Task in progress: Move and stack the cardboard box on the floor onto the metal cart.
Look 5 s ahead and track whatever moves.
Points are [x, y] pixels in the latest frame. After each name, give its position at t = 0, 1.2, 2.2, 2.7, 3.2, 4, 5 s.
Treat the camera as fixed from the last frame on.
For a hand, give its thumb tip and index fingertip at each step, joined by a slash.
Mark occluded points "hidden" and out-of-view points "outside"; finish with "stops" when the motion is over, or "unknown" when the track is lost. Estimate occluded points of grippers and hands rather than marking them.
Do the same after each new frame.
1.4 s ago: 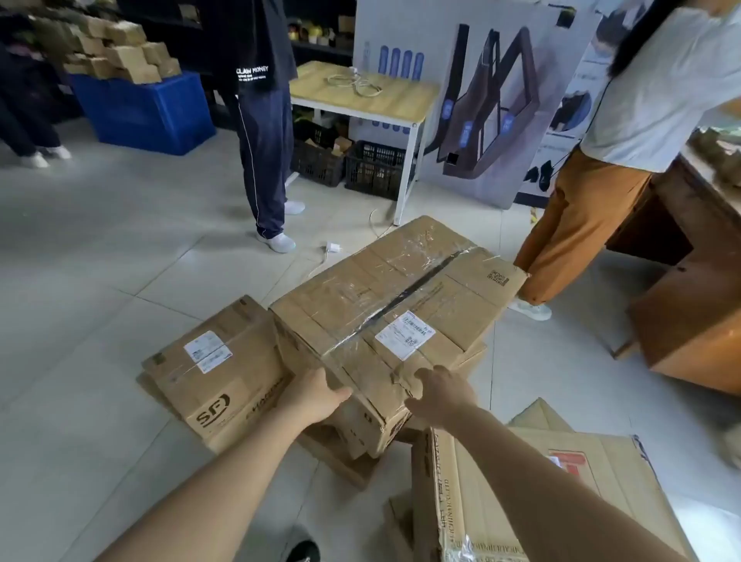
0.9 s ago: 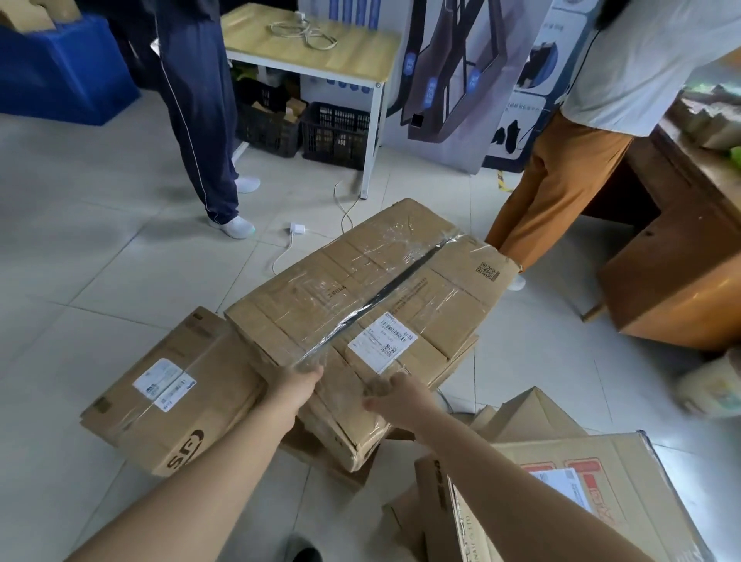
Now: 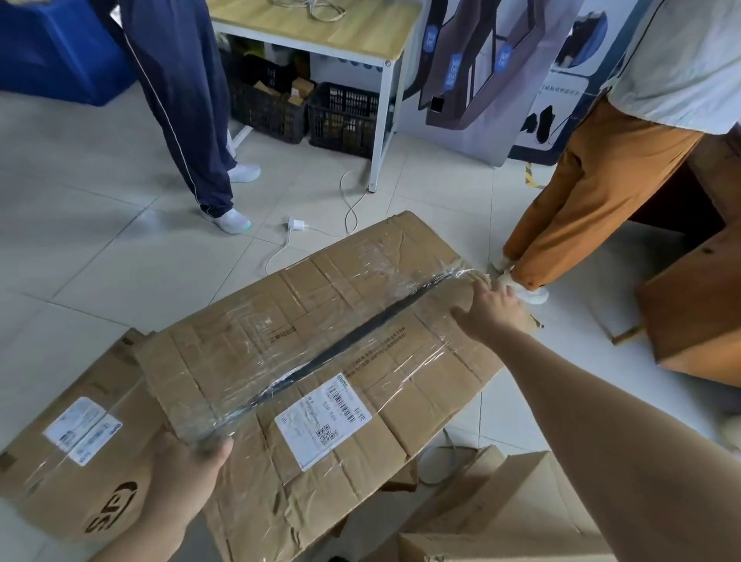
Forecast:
large taped SF cardboard box: [330, 365] [349, 391] hidden hidden hidden hidden hidden
left hand: [226, 440]/[216, 450] [175, 397]/[152, 392] unknown
right hand: [451, 306]/[476, 278] [525, 337]/[545, 339] outside unknown

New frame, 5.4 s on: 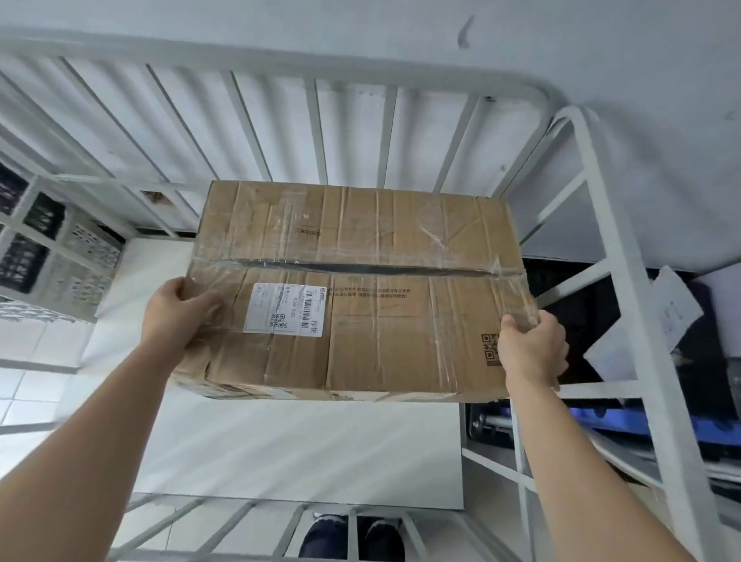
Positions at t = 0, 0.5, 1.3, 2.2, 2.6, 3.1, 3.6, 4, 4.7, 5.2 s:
large taped SF cardboard box: [353, 287] [367, 285] [372, 272] [371, 284] [371, 284] [371, 284] [371, 284] hidden hidden hidden
left hand: [220, 294]/[201, 282] [279, 294]/[263, 285] [307, 338]/[282, 290] [297, 317]/[301, 305] [309, 302]/[323, 293] [461, 358]/[478, 351] unknown
right hand: [509, 314]/[530, 316] [461, 310]/[481, 312] [409, 340]/[440, 302] [411, 329]/[426, 310] [450, 331]/[462, 324] outside unknown

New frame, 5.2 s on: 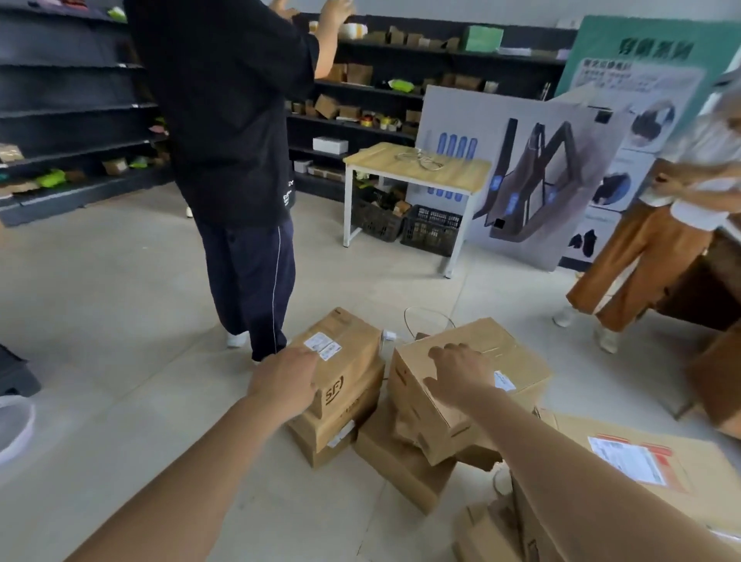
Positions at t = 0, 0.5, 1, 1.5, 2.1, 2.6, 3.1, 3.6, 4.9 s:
cardboard box with green print and red 40: [469, 382] [469, 382] [469, 382] [465, 377] [461, 377] [468, 369] [473, 304] [433, 275] hidden
left hand: [316, 374]/[317, 358] [399, 339]/[395, 335] [438, 360]/[430, 361] [433, 380]/[402, 369] [426, 369]/[409, 375] [423, 346]/[409, 346] [412, 285]/[400, 282] [352, 268]/[348, 244] unknown
right hand: [425, 368]/[429, 351] [482, 346]/[490, 340] [512, 356]/[516, 353] [508, 363]/[518, 356] [501, 366]/[535, 357] [521, 359]/[549, 366] [546, 302]/[570, 306] [527, 270]/[554, 273] unknown

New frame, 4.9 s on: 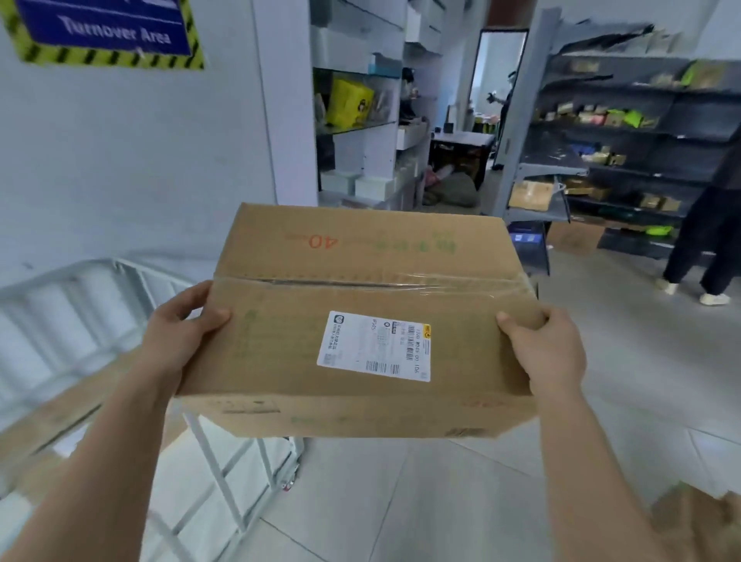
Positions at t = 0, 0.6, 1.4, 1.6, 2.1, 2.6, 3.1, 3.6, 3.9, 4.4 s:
cardboard box with green print and red 40: [365, 315] [135, 297] outside outside [82, 378] [124, 407] [154, 438] [164, 449] [166, 450] [173, 447]
left hand: [227, 313]/[226, 284] outside outside outside outside [38, 477]/[15, 486] [92, 509]/[70, 522] [125, 509]/[93, 530] [133, 507]/[97, 533] [116, 470]/[104, 474]
right hand: [503, 307]/[530, 310] [274, 249]/[300, 246] [97, 276]/[132, 272] [107, 293]/[137, 286] [156, 321]/[173, 316] [188, 361]/[204, 353] [208, 397]/[222, 387] [216, 415]/[219, 393] [215, 416]/[218, 396] [195, 405]/[195, 393]

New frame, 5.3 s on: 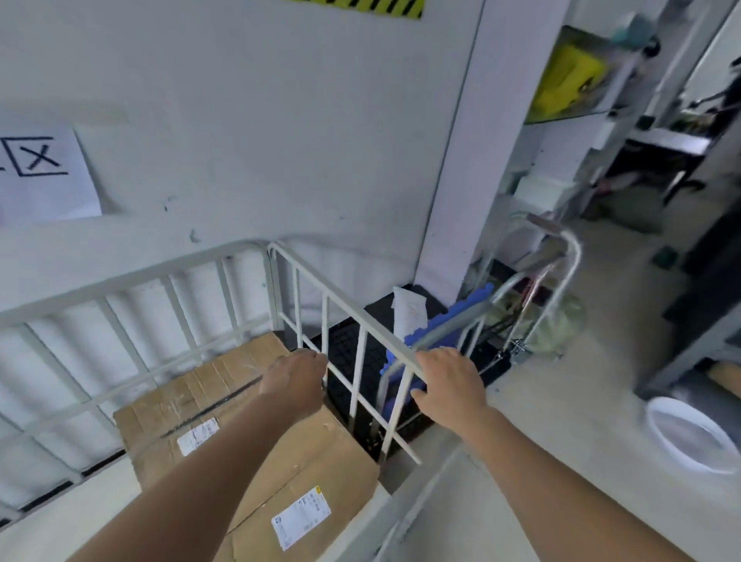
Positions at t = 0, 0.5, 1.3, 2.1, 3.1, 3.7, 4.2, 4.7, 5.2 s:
left hand: [318, 382]/[322, 364] [519, 411]/[529, 387] unknown
right hand: [408, 383]/[414, 357] [725, 519]/[735, 478] unknown

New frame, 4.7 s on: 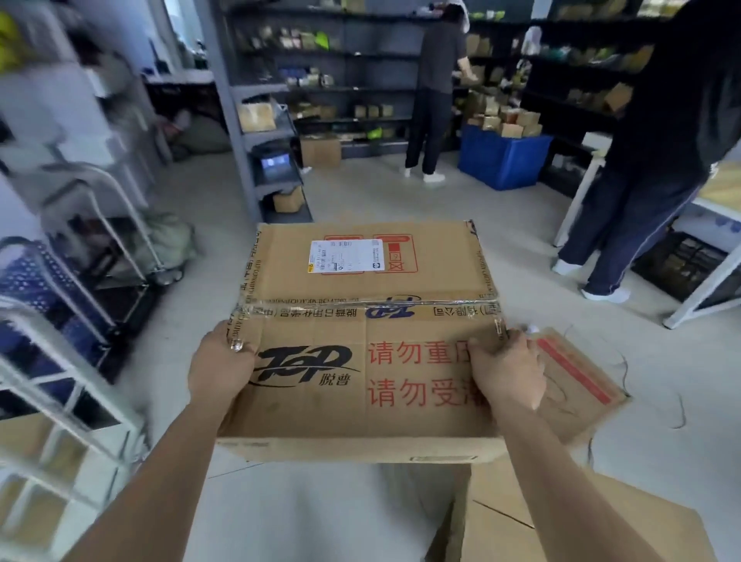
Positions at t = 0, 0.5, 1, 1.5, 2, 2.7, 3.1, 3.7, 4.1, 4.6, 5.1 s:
TOP cardboard box with red Chinese lettering: [368, 334] [83, 299] outside outside outside outside outside outside outside outside outside
left hand: [253, 341]/[249, 331] outside outside outside outside outside outside outside outside outside outside
right hand: [474, 336]/[508, 337] [212, 265]/[252, 262] outside/[29, 211] outside outside outside outside outside outside outside outside

